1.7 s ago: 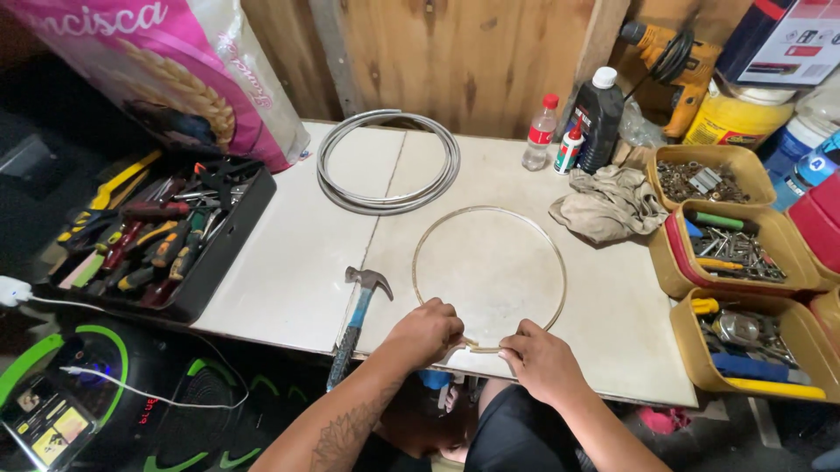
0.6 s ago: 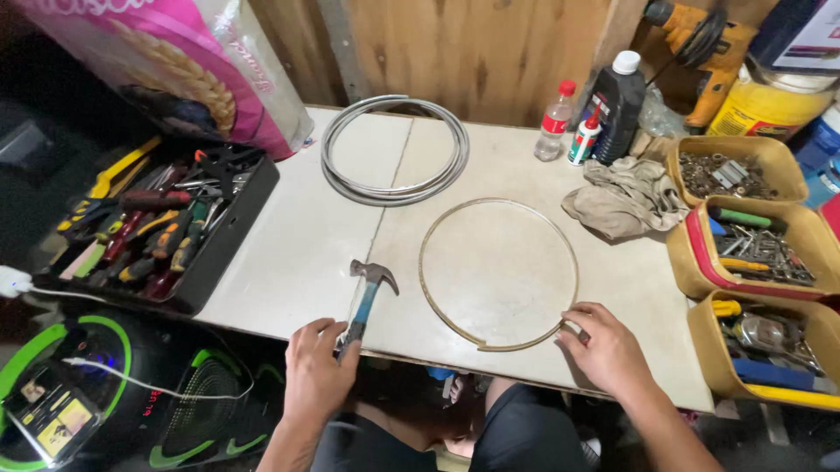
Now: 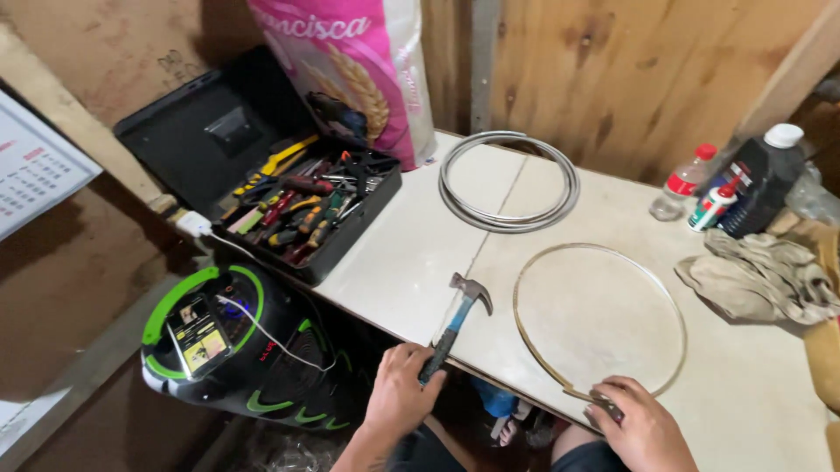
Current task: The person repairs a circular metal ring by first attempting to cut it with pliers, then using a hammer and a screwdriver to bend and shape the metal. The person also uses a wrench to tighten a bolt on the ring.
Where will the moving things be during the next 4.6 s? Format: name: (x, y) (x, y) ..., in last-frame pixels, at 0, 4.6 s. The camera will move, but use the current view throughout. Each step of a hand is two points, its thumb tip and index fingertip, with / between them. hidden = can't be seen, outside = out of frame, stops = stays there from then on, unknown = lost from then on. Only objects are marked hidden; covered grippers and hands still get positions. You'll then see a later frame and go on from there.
left hand: (441, 372)/(431, 351) (395, 380)/(391, 377)

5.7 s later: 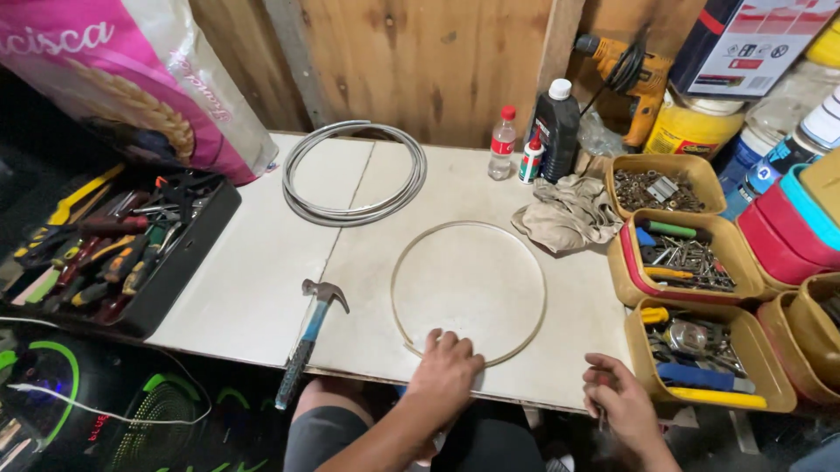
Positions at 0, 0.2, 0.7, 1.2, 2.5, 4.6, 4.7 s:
thin brass-colored metal ring: (469, 294) (480, 299) (453, 314) (428, 296) stops
stubby red-handled screwdriver: (602, 416) (607, 418) (594, 379) hidden hidden hidden hidden
left hand: (465, 375)/(476, 364) (401, 347)/(411, 332) (470, 413)/(473, 380) (403, 363)/(396, 341) (235, 281)/(225, 268) (181, 161)/(182, 148) (179, 153)/(180, 139)
right hand: (588, 389)/(587, 358) (593, 387)/(591, 363) (582, 390)/(582, 359) (604, 418)/(604, 387) unknown

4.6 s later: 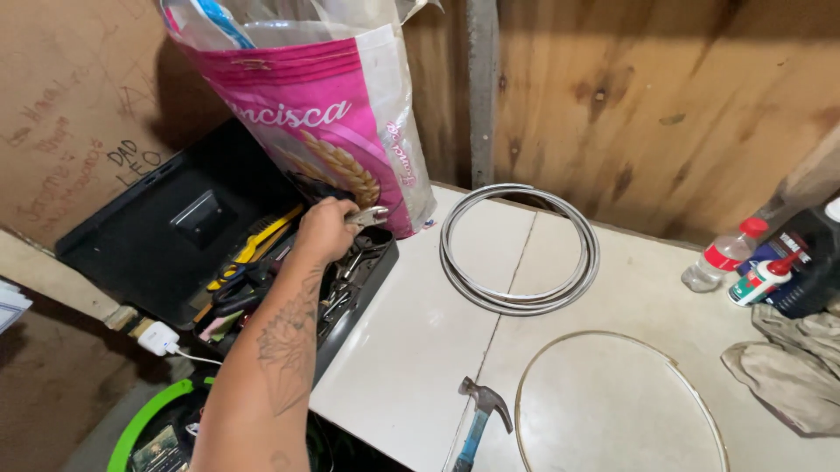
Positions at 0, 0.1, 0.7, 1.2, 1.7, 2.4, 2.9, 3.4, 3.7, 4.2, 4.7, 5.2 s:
steel locking pliers: (364, 218) (370, 211) outside outside outside outside outside outside (698, 355) (713, 324) (728, 332) (711, 329)
left hand: (356, 228)/(358, 212) (359, 224)/(362, 208) outside outside/(701, 435) (716, 467)/outside outside outside outside (726, 367)/(718, 357) (738, 346)/(721, 310) (747, 354)/(737, 330) (731, 341)/(722, 328)

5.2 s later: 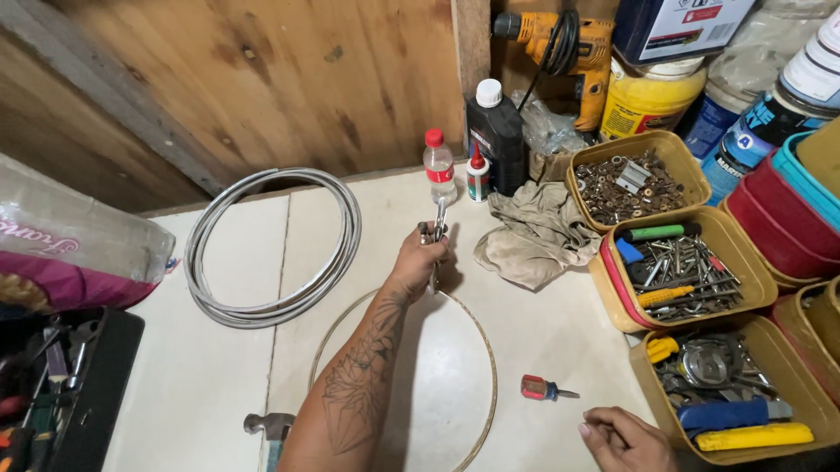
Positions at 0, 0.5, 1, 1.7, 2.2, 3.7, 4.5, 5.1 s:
right hand: (584, 425)/(585, 422) (507, 293)/(509, 290) (414, 226)/(433, 227) (419, 231)/(433, 226) (417, 230)/(431, 223) (425, 237)/(422, 236) (412, 242)/(431, 194) (420, 234)/(418, 229)

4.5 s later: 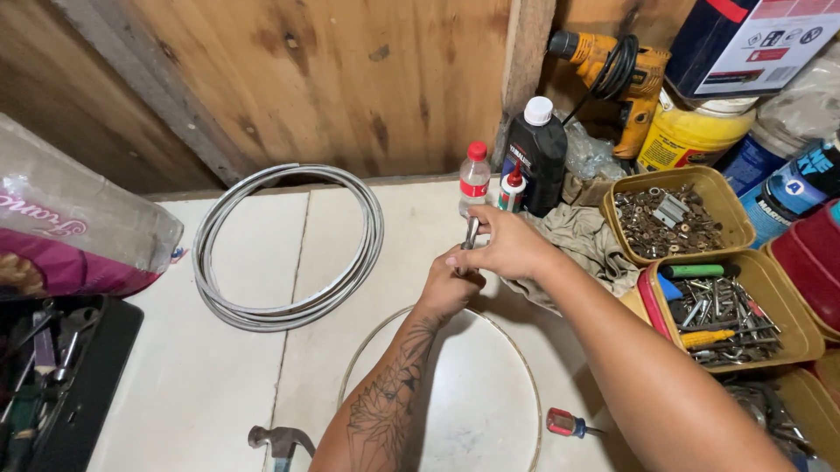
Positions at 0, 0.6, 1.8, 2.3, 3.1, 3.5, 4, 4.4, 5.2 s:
steel locking pliers: (467, 248) (462, 267) (469, 248) (469, 247) (464, 265) (463, 251) stops
left hand: (480, 284)/(478, 272) (483, 280)/(479, 267) (482, 284)/(479, 274) (487, 283)/(481, 274) (490, 286)/(481, 269) (491, 285)/(483, 270) (497, 280)/(484, 276) (491, 278)/(484, 278) (468, 265)/(454, 261)
right hand: (450, 263)/(469, 211) (459, 254)/(456, 248) (453, 258)/(468, 210) (454, 259)/(467, 218) (449, 246)/(477, 247) (447, 254)/(458, 223) (456, 249)/(460, 228) (477, 232)/(456, 221) (462, 241)/(452, 228)

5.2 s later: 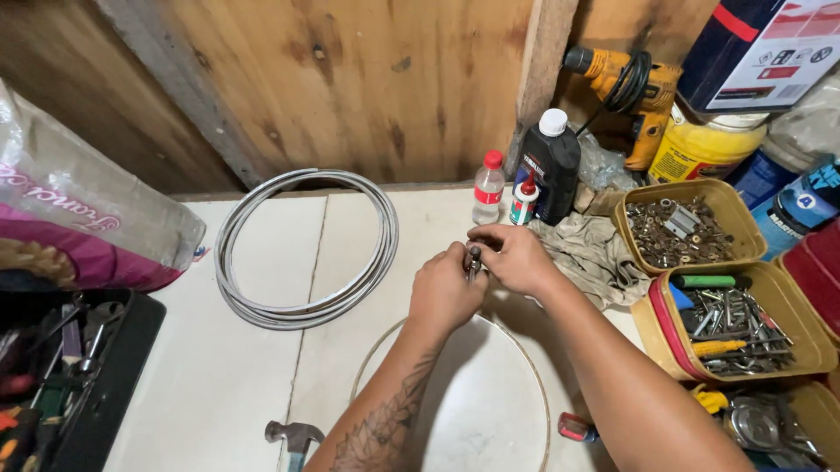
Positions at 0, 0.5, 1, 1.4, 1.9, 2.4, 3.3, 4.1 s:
steel locking pliers: (474, 260) (487, 261) (493, 257) (487, 249) (483, 259) (477, 264) (479, 260) (478, 257)
left hand: (483, 271)/(469, 267) (489, 276)/(483, 274) (483, 274)/(476, 275) (485, 273)/(477, 263) (477, 282)/(472, 268) (466, 279)/(466, 266) (472, 263)/(477, 257) (507, 254)/(493, 224)
right hand: (477, 248)/(468, 234) (496, 236)/(484, 227) (499, 248)/(506, 211) (478, 267)/(479, 229) (469, 279)/(474, 236) (463, 277)/(472, 234) (462, 285)/(490, 214) (460, 286)/(475, 232)

